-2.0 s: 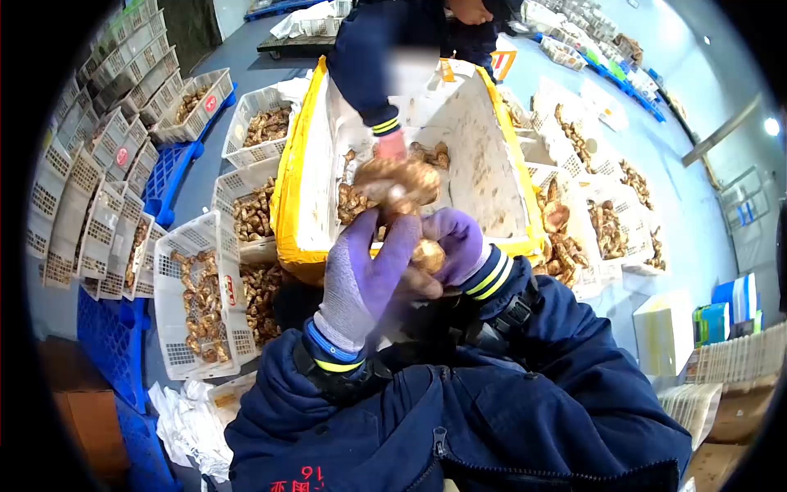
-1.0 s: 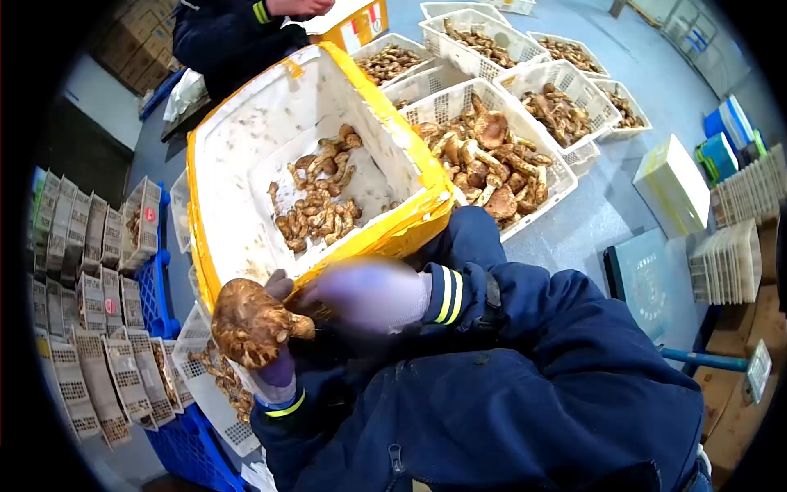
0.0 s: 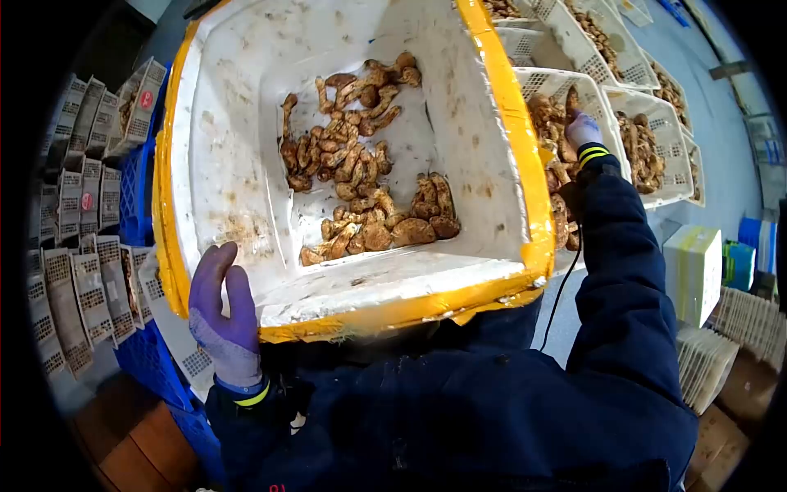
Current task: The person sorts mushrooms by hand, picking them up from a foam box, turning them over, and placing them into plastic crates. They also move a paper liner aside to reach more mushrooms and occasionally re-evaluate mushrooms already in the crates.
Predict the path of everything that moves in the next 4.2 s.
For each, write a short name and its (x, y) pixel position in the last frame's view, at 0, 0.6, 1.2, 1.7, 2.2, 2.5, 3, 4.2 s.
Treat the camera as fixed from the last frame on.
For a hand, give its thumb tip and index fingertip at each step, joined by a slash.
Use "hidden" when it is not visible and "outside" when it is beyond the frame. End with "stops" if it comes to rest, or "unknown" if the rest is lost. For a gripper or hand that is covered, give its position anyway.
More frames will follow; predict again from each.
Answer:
mushroom with pale round cap and white stem: hidden hidden hidden (177, 203) (191, 359) (179, 384) (298, 391) (363, 369)
left hand: (233, 273)/(229, 251) (185, 323)/(171, 288) (200, 313)/(204, 279) (189, 297)/(181, 276) (241, 396)/(237, 354) (244, 417)/(232, 394) (311, 399)/(279, 368) (354, 451)/(377, 427)
right hand: (569, 123)/(572, 110) (264, 177)/(279, 163) (377, 197)/(374, 193) (182, 173)/(206, 173) (251, 392)/(262, 385) (349, 415)/(338, 395) (326, 425)/(313, 414) (373, 398)/(349, 375)

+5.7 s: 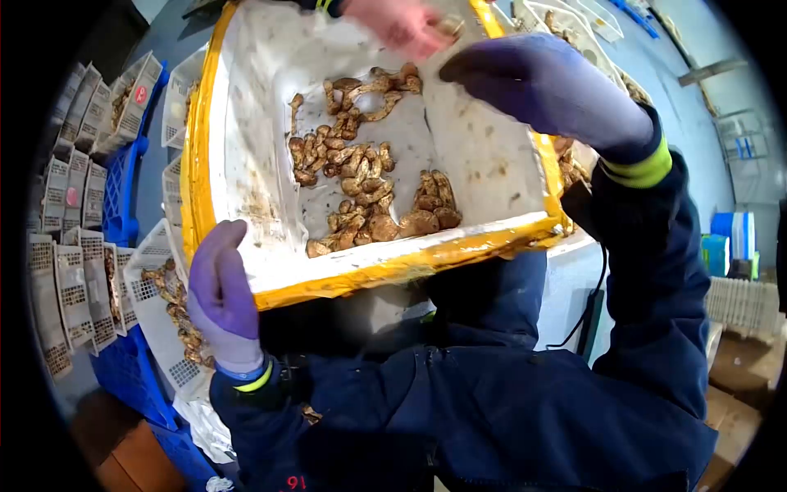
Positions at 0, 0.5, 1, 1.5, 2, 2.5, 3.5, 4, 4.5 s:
mushroom with mottled brown cap: hidden (389, 226) (389, 226) (389, 226) (379, 222) (188, 169) (392, 278) (403, 250) (375, 292)
left hand: (229, 252)/(234, 232) (197, 271)/(200, 260) (205, 254)/(198, 262) (195, 246)/(176, 265) (222, 253)/(220, 250) (232, 295)/(259, 260) (423, 329)/(372, 285) (407, 331)/(406, 300) (386, 346)/(370, 308)
right hand: (476, 83)/(456, 70) (350, 150)/(343, 153) (408, 200)/(416, 197) (405, 212)/(405, 212) (386, 191)/(384, 189) (286, 122)/(261, 101) (403, 317)/(380, 299) (412, 293)/(410, 261) (441, 314)/(418, 251)

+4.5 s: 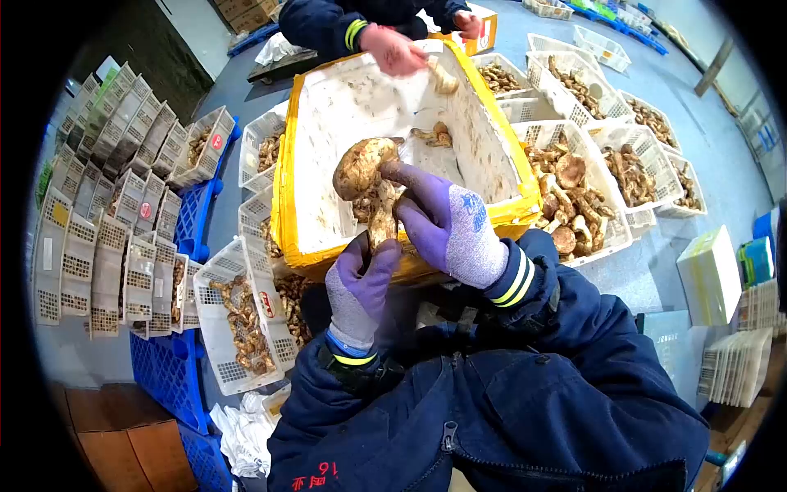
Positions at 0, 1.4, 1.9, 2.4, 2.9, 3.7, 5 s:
mushroom with mottled brown cap: (374, 184) (437, 176) (525, 165) (588, 202) hidden hidden hidden
left hand: (388, 245)/(384, 234) (426, 250)/(413, 211) (450, 258)/(458, 231) (376, 211)/(374, 193) (363, 207)/(358, 192) (307, 216)/(303, 205) (337, 201)/(343, 187)
right hand: (409, 204)/(394, 170) (428, 224)/(427, 233) (517, 189)/(506, 193) (592, 198)/(599, 196) (584, 138)/(586, 132) (394, 186)/(402, 184) (356, 182)/(341, 197)

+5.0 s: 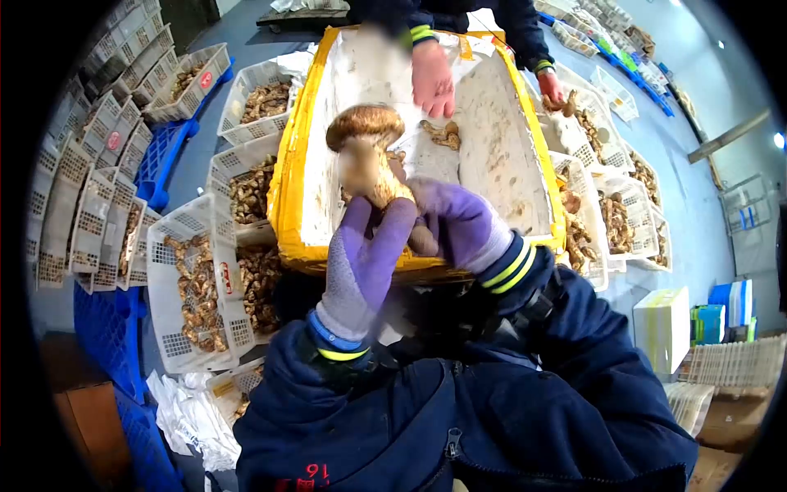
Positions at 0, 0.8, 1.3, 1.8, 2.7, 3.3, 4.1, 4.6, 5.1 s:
mushroom with domed brown cap and thick stem: (370, 154) (473, 182) (587, 136) hidden hidden hidden hidden hidden hidden
long mushroom with flat tan cap: (443, 247) (443, 247) (443, 247) (443, 247) (443, 247) (443, 247) (447, 259) (387, 107) (397, 197)
left hand: (409, 208)/(406, 186) (475, 253)/(456, 210) (360, 198)/(351, 176) (346, 206)/(343, 191) (353, 205)/(355, 186) (375, 218)/(370, 199) (375, 219)/(369, 195) (363, 203)/(361, 183) (392, 210)/(415, 209)
right hand: (423, 184)/(396, 197) (481, 217)/(470, 208) (582, 146)/(585, 152) (527, 129)/(529, 126) (453, 109)/(448, 108) (453, 229)/(442, 222) (459, 229)/(458, 227) (432, 133)/(429, 141) (454, 268)/(418, 302)

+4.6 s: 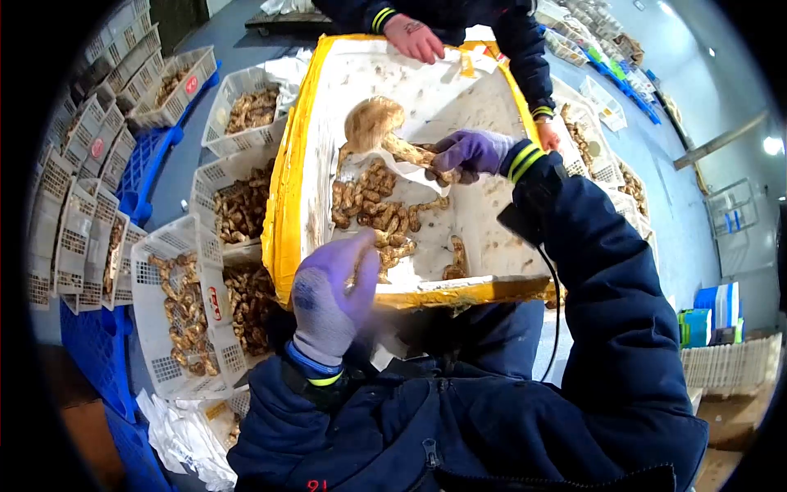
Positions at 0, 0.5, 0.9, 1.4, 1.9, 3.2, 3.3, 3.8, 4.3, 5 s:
long mushroom with flat tan cap: (390, 135) (417, 263) (496, 263) (573, 240) hidden hidden hidden hidden hidden hidden
long mushroom with brown cap and curved stem: (456, 260) (456, 260) (456, 260) (456, 260) (456, 260) (456, 260) (451, 272) (390, 171) (389, 311) (525, 314)
left hand: (372, 255)/(368, 231) (417, 287)/(435, 273) (516, 311)/(514, 289) (395, 246)/(382, 223) (387, 246)/(380, 224) (328, 255)/(323, 228) (328, 254)/(321, 230) (323, 245)/(323, 224) (395, 310)/(402, 277) (460, 323)/(422, 289)
right hand: (438, 167)/(433, 172) (476, 336)/(437, 366) (509, 368)/(493, 362) (578, 235)/(577, 241) (573, 216)/(575, 214) (450, 251)/(457, 247) (445, 248)/(450, 244) (407, 157)/(395, 141) (439, 366)/(424, 352) (464, 300)/(468, 288)

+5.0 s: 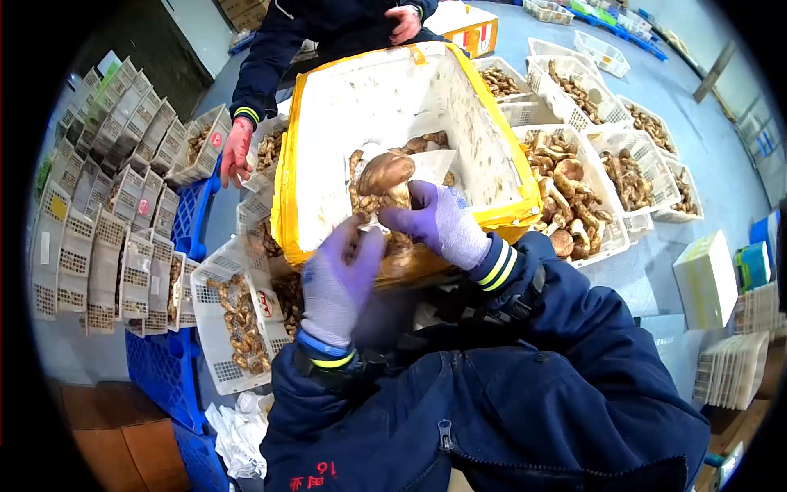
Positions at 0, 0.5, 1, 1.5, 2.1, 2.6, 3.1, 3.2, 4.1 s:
long mushroom with brown cap and curved stem: (391, 197) (384, 227) (425, 167) (398, 176) (399, 183) (396, 190) (568, 129) (613, 147) (622, 186)
left hand: (379, 232)/(357, 217) (391, 235)/(389, 208) (381, 244)/(412, 245) (391, 240)/(426, 249) (395, 246)/(421, 254) (414, 248)/(396, 238) (393, 230)/(380, 204) (357, 214)/(348, 196) (358, 207)/(348, 198)
right hand: (386, 217)/(404, 214) (385, 236)/(400, 222) (432, 152)/(410, 167) (406, 185)/(381, 187) (407, 188)/(378, 188) (412, 178)/(383, 182) (550, 161)/(538, 148) (609, 158)/(592, 147) (628, 190)/(604, 181)

